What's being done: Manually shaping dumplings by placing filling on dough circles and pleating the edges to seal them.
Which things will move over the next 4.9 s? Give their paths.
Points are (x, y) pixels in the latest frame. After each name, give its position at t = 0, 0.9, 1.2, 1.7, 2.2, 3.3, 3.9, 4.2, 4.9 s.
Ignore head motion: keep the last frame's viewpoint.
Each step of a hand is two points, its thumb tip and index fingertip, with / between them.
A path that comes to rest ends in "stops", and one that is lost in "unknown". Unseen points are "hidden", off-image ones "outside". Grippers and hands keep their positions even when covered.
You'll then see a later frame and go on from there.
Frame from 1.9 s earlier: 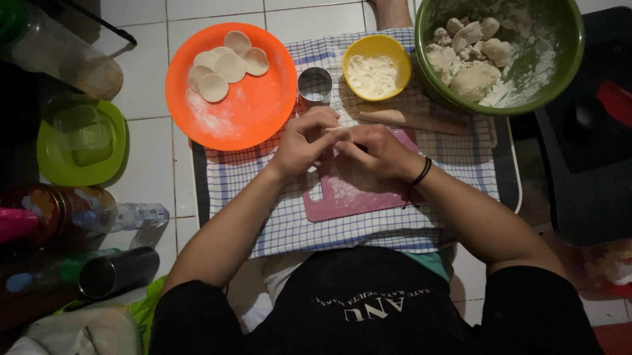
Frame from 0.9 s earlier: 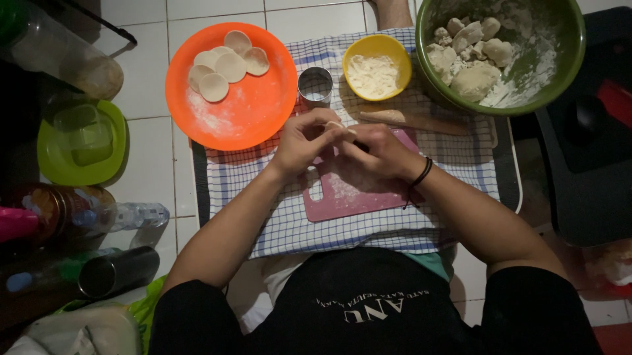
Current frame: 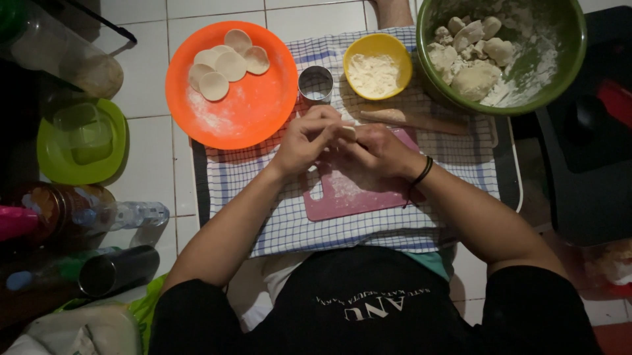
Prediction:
left hand: (340, 128)/(348, 134) (342, 132)/(346, 137) (347, 139)/(345, 137) (346, 137)/(344, 133) (351, 144)/(349, 133) (343, 128)/(341, 129) (344, 134)/(343, 133) (344, 132)/(341, 134) (338, 124)/(336, 124)
right hand: (341, 142)/(352, 154) (338, 149)/(344, 153) (341, 150)/(352, 155) (339, 149)/(351, 157) (340, 154)/(353, 159) (335, 148)/(344, 151) (337, 149)/(353, 156) (335, 145)/(353, 154) (336, 143)/(348, 141)

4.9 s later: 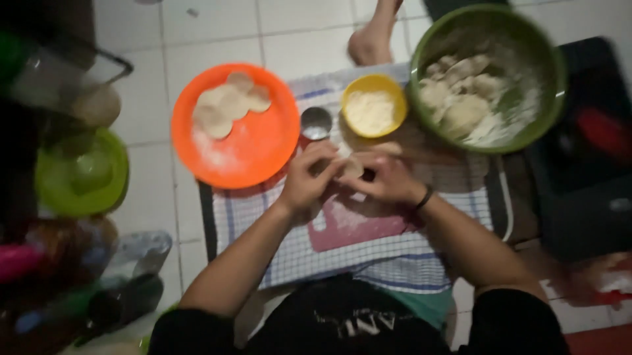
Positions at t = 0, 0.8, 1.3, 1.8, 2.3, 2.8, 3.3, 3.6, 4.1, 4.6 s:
left hand: (344, 164)/(342, 164) (348, 172)/(350, 176) (354, 163)/(356, 171) (349, 173)/(348, 176) (352, 176)/(348, 176) (345, 168)/(350, 162) (355, 183)/(355, 163) (348, 176)/(352, 166) (350, 174)/(352, 172) (351, 175)/(354, 173)
right hand: (343, 183)/(354, 180) (348, 185)/(364, 186) (344, 185)/(356, 193) (349, 190)/(359, 194) (344, 204)/(357, 194) (342, 187)/(344, 163) (352, 177)/(350, 166) (352, 170)/(351, 166) (353, 168)/(352, 177) (353, 171)/(353, 175)

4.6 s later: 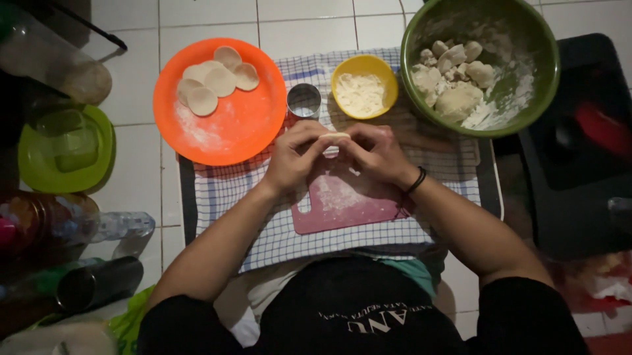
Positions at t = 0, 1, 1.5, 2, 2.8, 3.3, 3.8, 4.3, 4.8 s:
round dough wrapper: (335, 137) (339, 145) (341, 151) (337, 152) (333, 143) (335, 144) (333, 141) (337, 143) (330, 145)
left hand: (336, 142)/(338, 140) (342, 157)/(340, 147) (338, 164)/(339, 152) (330, 167)/(332, 147) (338, 154)/(332, 142) (337, 146)/(334, 141) (337, 142)/(332, 139) (337, 142)/(336, 139) (336, 148)/(331, 146)
right hand: (338, 141)/(338, 146) (340, 158)/(331, 137) (336, 164)/(332, 141) (335, 159)/(330, 137) (335, 152)/(331, 135) (333, 152)/(330, 142) (337, 146)/(336, 148) (334, 158)/(334, 160) (336, 157)/(337, 160)

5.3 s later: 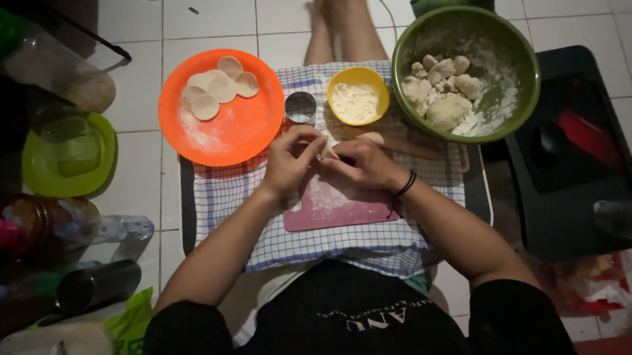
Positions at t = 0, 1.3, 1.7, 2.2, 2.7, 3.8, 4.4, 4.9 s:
left hand: (326, 140)/(325, 136) (332, 152)/(331, 137) (330, 155)/(330, 140) (331, 152)/(333, 145) (330, 152)/(330, 139) (329, 156)/(326, 139) (330, 150)/(332, 144) (329, 150)/(327, 136)
right hand: (327, 163)/(337, 168) (323, 169)/(333, 164) (325, 167)/(324, 162) (328, 168)/(336, 171) (328, 166)/(322, 161) (329, 154)/(322, 142) (327, 160)/(332, 162) (325, 154)/(322, 148)

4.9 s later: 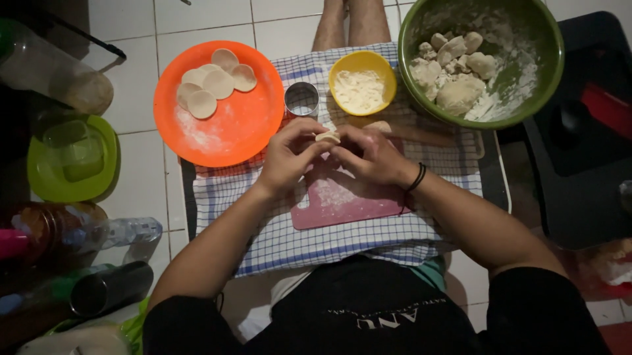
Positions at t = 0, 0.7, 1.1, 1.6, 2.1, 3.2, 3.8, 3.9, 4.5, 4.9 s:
round dough wrapper: (328, 137) (330, 140) (327, 137) (328, 133) (326, 143) (332, 148) (333, 148) (334, 150) (334, 150) (332, 156)
left hand: (335, 146)/(332, 131) (335, 148)/(335, 131) (326, 136)/(329, 129) (330, 141)/(329, 126) (330, 141)/(324, 134) (333, 149)/(329, 144) (339, 151)/(336, 141) (340, 153)/(336, 145) (333, 151)/(333, 146) (341, 160)/(337, 152)
right hand: (331, 150)/(328, 144) (336, 143)/(335, 154) (331, 147)/(331, 142) (330, 150)/(329, 147) (331, 152)/(327, 148) (330, 160)/(330, 158) (334, 156)/(338, 162) (333, 158)/(338, 163) (333, 162)/(334, 162) (335, 169)/(344, 167)

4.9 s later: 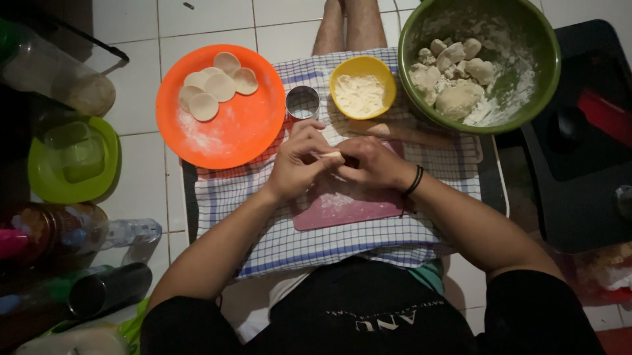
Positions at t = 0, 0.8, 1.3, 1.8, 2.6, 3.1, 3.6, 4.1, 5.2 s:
round dough wrapper: (333, 156) (339, 157) (341, 158) (338, 151) (334, 151) (337, 148) (336, 146) (340, 151) (347, 145)
left hand: (342, 160)/(338, 152) (336, 154)/(334, 151) (338, 157)/(337, 151) (336, 146)/(335, 142) (336, 147)/(336, 146) (331, 143)/(335, 143) (329, 144)/(330, 144) (335, 151)/(334, 147) (336, 156)/(334, 149)
right hand: (336, 169)/(345, 167) (334, 164)/(343, 169) (334, 164)/(348, 170) (330, 166)/(348, 170) (335, 152)/(344, 166) (335, 152)/(352, 169) (335, 154)/(355, 167) (330, 164)/(350, 170) (337, 146)/(347, 162)

